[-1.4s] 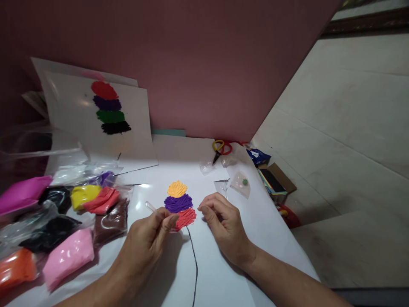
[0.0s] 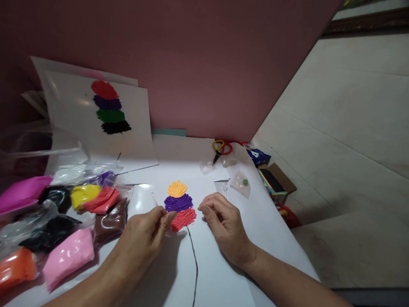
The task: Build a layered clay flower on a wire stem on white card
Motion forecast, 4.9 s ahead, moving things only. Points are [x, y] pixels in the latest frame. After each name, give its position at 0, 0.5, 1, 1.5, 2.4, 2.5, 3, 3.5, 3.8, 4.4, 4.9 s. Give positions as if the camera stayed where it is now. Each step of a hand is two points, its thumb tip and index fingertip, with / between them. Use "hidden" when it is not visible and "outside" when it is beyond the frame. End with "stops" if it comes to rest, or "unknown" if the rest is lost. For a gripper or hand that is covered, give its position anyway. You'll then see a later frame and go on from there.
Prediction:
clear plastic sculpting tool: [160, 211] [163, 215] [165, 216] [165, 215] [164, 216] [165, 216] [167, 217] [165, 215] stops
left hand: [171, 213]/[165, 231] [175, 215]/[173, 231] [174, 217]/[170, 233] [170, 217]/[167, 232] [174, 216]/[171, 233] [174, 217]/[171, 233] [171, 220]/[171, 233] [171, 218]/[167, 235] [174, 216]/[171, 231] [172, 219]/[169, 233] [171, 216]/[166, 233]

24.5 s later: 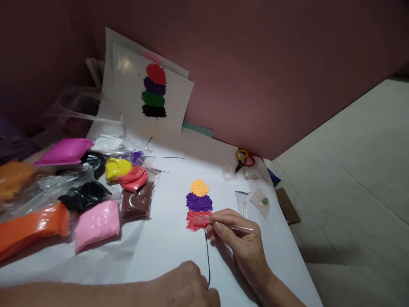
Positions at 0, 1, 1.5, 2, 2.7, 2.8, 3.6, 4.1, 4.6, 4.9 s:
clear plastic sculpting tool: [228, 225] [222, 229] [220, 229] [221, 229] [223, 227] [222, 227] [220, 230] [222, 226] [220, 228] [219, 229]
right hand: [215, 224]/[209, 221] [209, 227]/[202, 224] [207, 230]/[200, 223] [207, 230]/[202, 222] [210, 227]/[205, 221] [210, 227]/[204, 221] [207, 229]/[202, 221] [208, 226]/[202, 219] [208, 228]/[202, 219] [205, 231]/[202, 221]

